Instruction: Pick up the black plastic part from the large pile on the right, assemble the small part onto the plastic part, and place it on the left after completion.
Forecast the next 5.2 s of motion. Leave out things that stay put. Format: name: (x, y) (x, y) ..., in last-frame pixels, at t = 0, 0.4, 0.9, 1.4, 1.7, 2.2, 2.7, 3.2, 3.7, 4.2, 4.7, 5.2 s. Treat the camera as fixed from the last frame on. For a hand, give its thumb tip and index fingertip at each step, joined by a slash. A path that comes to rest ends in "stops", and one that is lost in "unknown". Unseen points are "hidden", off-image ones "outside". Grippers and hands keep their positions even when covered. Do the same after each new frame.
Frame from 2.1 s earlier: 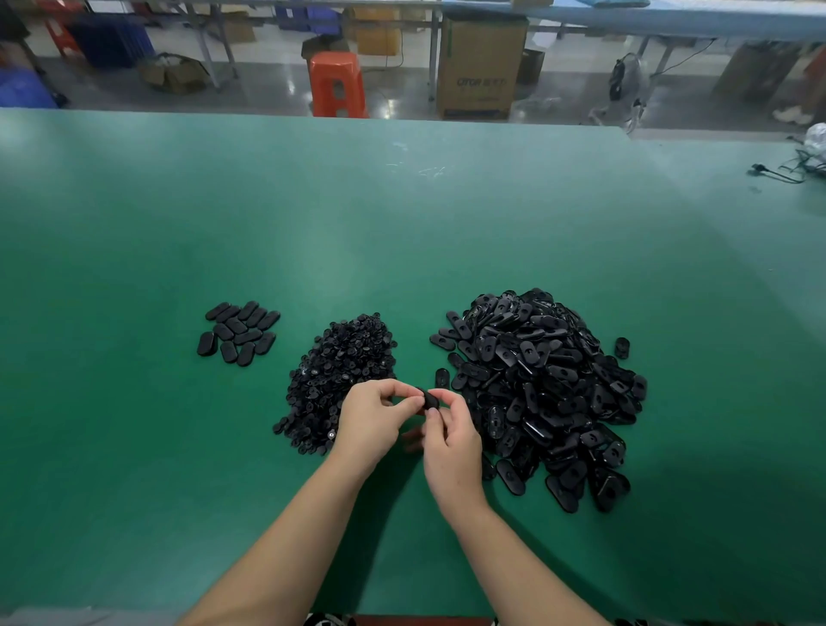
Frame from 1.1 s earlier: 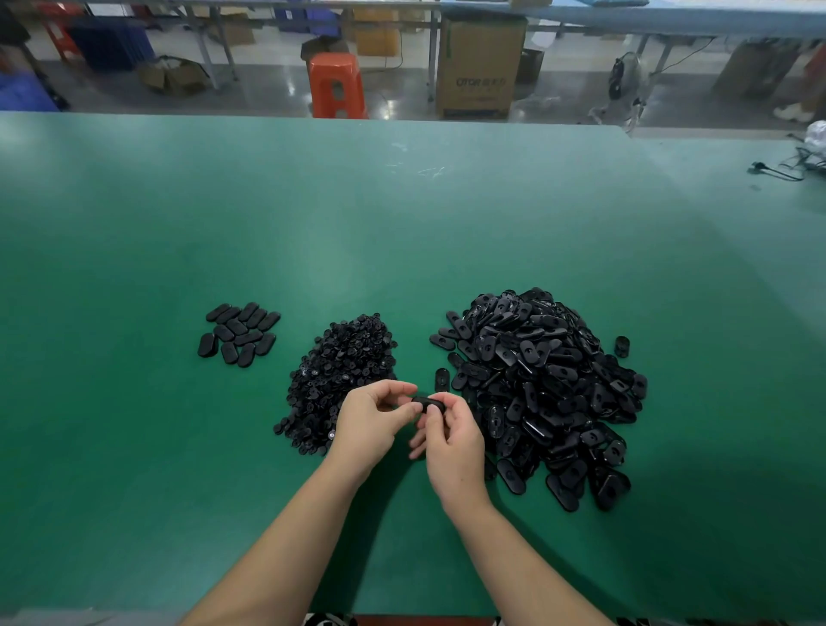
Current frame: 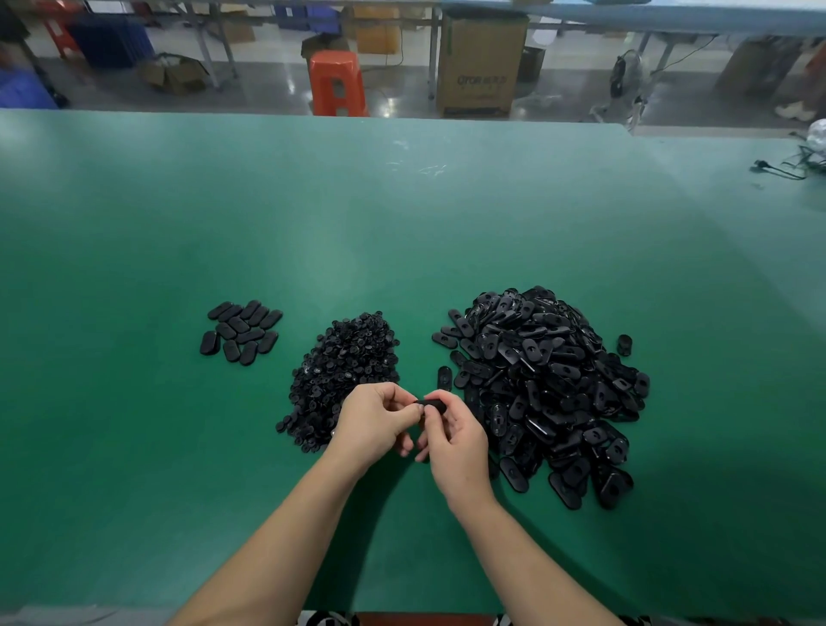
black oval plastic part: (431, 404) (432, 406) (422, 402) (212, 375) (221, 375) (216, 369) (211, 361) stops
black oval plastic part: (445, 377) (445, 377) (445, 377) (445, 377) (445, 377) (445, 377) (445, 377) (435, 385) (433, 383) (437, 395) (429, 397) (417, 400)
left hand: (420, 408)/(415, 414) (415, 409)/(416, 414) (413, 403)/(415, 403) (210, 379)/(206, 383) (207, 376)/(199, 384) (223, 367)/(221, 354) (432, 372)/(444, 356) (434, 384)/(433, 381) (422, 377)/(426, 374) (427, 393)/(442, 389) (424, 383)/(429, 367) (427, 377)/(435, 368)
right hand: (429, 410)/(420, 403) (426, 410)/(420, 405) (430, 405)/(418, 379) (423, 403)/(417, 389) (418, 406)/(413, 395) (413, 407)/(409, 396) (444, 405)/(434, 416) (437, 403)/(428, 415) (434, 404)/(425, 408) (446, 399)/(433, 408) (427, 409)/(425, 427) (421, 408)/(409, 425)

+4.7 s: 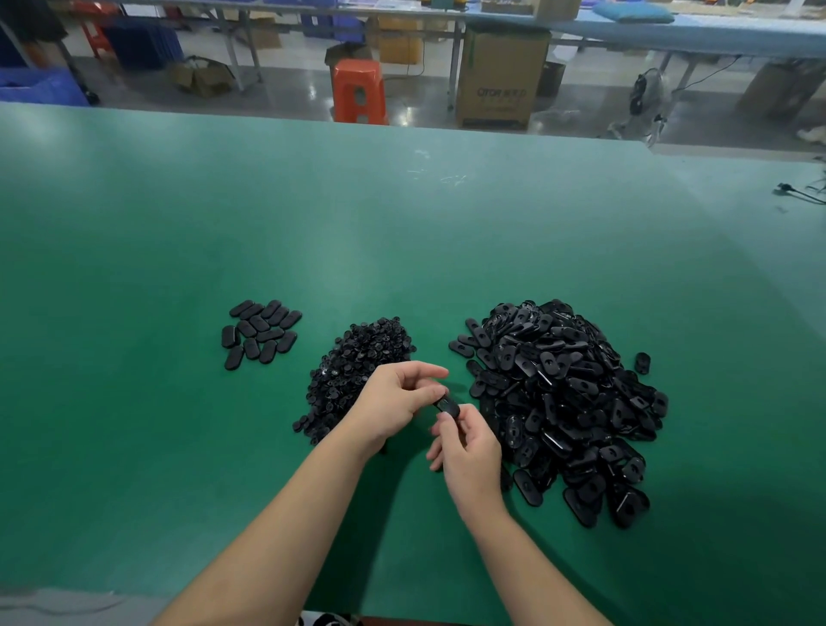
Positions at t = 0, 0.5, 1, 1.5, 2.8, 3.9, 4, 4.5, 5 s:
black oval plastic part: (447, 405) (435, 407) (434, 412) (433, 418) (435, 414) (444, 409) stops
small round black insert: hidden hidden hidden hidden (423, 396) (436, 406) (437, 406) hidden hidden
left hand: (442, 391)/(448, 376) (446, 385)/(454, 377) (408, 371)/(413, 370) (353, 367)/(347, 367) (420, 399)/(421, 389) (427, 407)/(435, 411) (428, 407)/(434, 411) (434, 408)/(428, 393) (428, 409)/(433, 407)
right hand: (443, 417)/(441, 435) (438, 416)/(426, 433) (432, 420)/(433, 400) (435, 416)/(437, 418) (441, 414)/(441, 407) (448, 416)/(442, 411) (447, 418)/(439, 411) stops

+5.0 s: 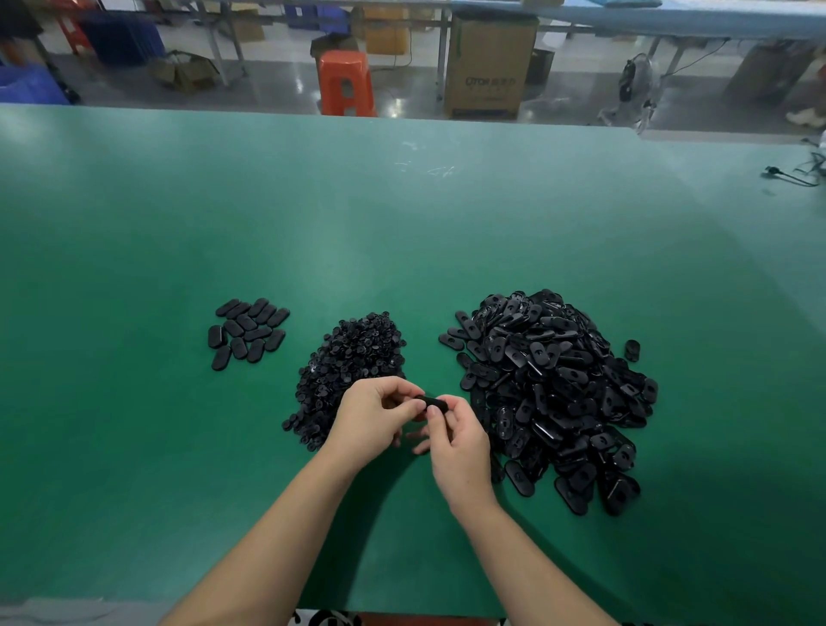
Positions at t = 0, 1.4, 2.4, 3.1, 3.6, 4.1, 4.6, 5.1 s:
black oval plastic part: (434, 404) (433, 408) (279, 355) (270, 352) (263, 350) stops
black oval plastic part: hidden hidden hidden hidden hidden hidden (447, 341) (428, 382)
left hand: (418, 402)/(422, 401) (415, 408)/(421, 412) (274, 359)/(272, 362) (262, 356)/(265, 346) (470, 367)/(483, 353) (467, 368)/(485, 363) (445, 344)/(446, 357) (413, 388)/(423, 379)
right hand: (431, 411)/(428, 410) (429, 411)/(426, 412) (429, 409)/(424, 399) (427, 415)/(417, 409) (428, 421)/(420, 419) (440, 419)/(415, 426) (429, 421)/(416, 413) (441, 407)/(431, 393)

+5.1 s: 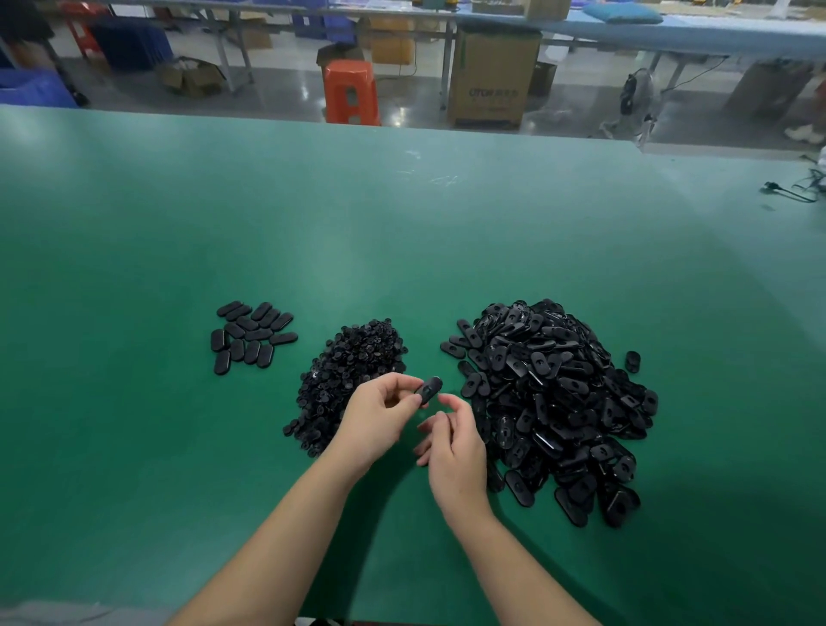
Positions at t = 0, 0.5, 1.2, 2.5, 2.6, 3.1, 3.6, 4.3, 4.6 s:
black oval plastic part: (430, 390) (423, 404) stops
small round black insert: hidden hidden hidden (400, 382) (406, 385) (409, 390) (413, 403) hidden hidden
left hand: (415, 396)/(425, 387) (408, 396)/(421, 393) (388, 387)/(397, 389) (396, 384)/(397, 389) (402, 386)/(403, 391) (401, 395)/(410, 385) (407, 404)/(413, 400) (404, 405)/(405, 398) (407, 404)/(410, 401)
right hand: (442, 416)/(432, 401) (426, 416)/(424, 436) (431, 419)/(425, 411) stops

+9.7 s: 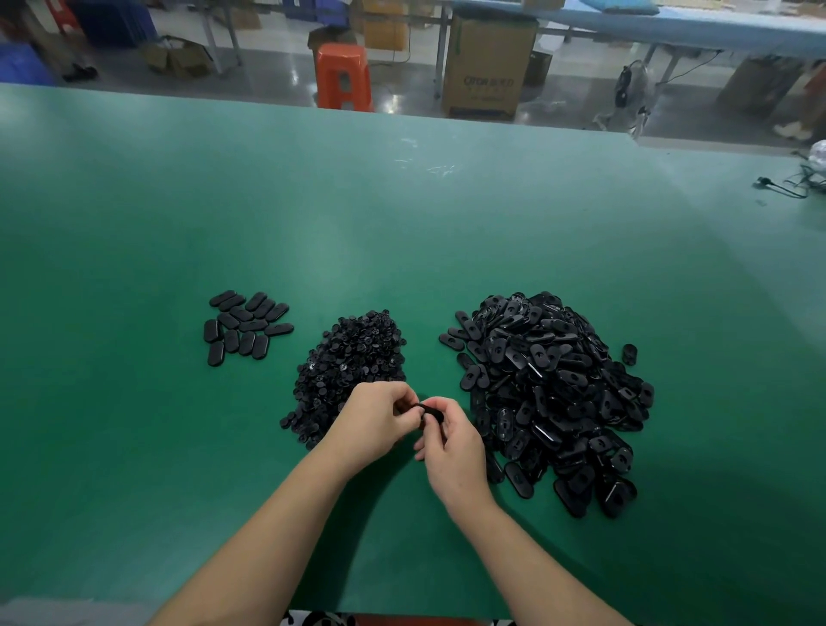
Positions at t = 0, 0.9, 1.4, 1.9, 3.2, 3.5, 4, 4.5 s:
black oval plastic part: (431, 412) (434, 411) (429, 404) (263, 344) (260, 330) stops
black oval plastic part: (470, 379) (470, 379) (470, 379) (470, 379) (470, 379) (470, 379) (475, 368) (444, 366)
left hand: (419, 407)/(418, 411) (420, 400)/(416, 408) (423, 397)/(430, 390) (258, 333)/(252, 329) (372, 331)/(382, 324) (473, 374)/(475, 350) (480, 376)/(476, 367) (438, 349)/(451, 353)
right hand: (429, 418)/(419, 410) (426, 414)/(419, 401) (431, 416)/(428, 380) (416, 415)/(424, 388) (415, 421)/(409, 418) (420, 417)/(412, 415) (420, 419)/(411, 415) (432, 412)/(424, 409)

